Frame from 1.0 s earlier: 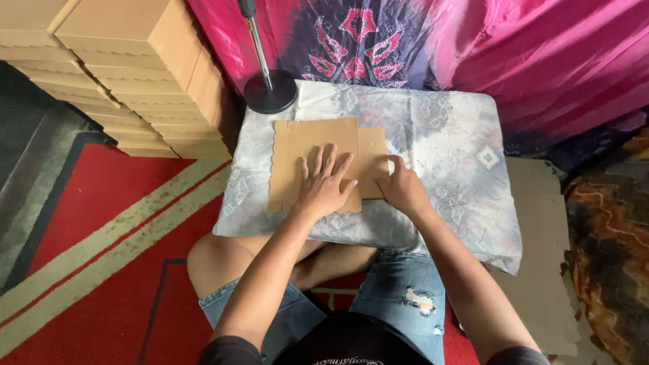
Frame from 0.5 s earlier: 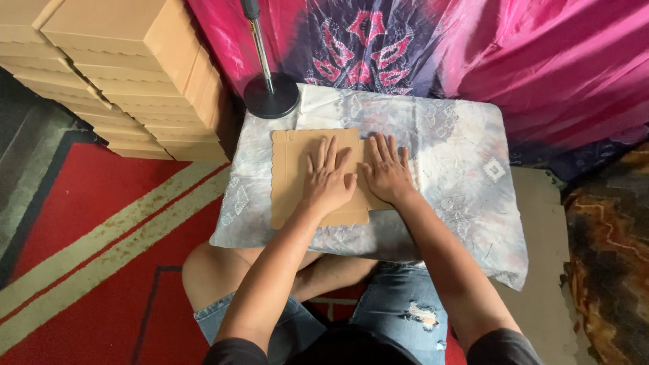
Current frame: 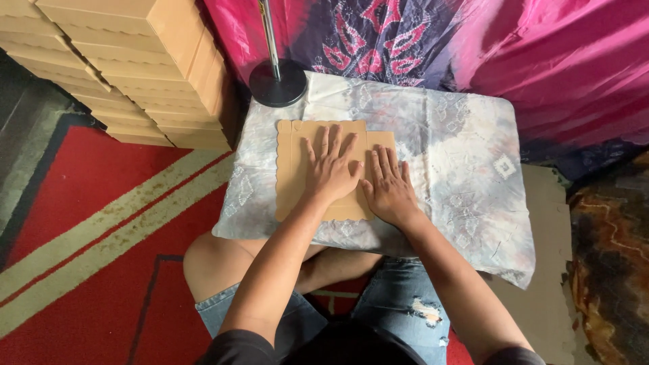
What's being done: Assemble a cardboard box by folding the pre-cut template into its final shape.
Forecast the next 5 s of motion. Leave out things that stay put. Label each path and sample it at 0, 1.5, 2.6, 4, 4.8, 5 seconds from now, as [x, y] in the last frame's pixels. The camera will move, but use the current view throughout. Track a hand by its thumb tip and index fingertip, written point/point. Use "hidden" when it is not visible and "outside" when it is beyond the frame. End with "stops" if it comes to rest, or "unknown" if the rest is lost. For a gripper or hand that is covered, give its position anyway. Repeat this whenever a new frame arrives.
right hand: [362, 181]/[372, 153] [365, 173]/[374, 145] [365, 173]/[374, 147] [368, 155]/[374, 129] [369, 189]/[374, 160] [374, 170]/[377, 144]

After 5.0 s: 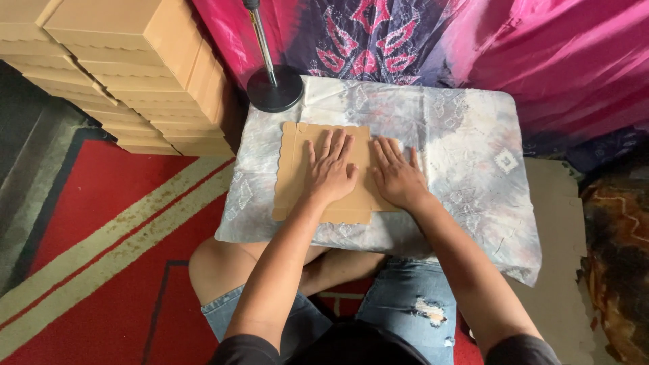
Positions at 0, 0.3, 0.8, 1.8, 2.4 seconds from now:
right hand: [373, 170]/[375, 143] [371, 174]/[377, 147] [371, 161]/[379, 135] stops

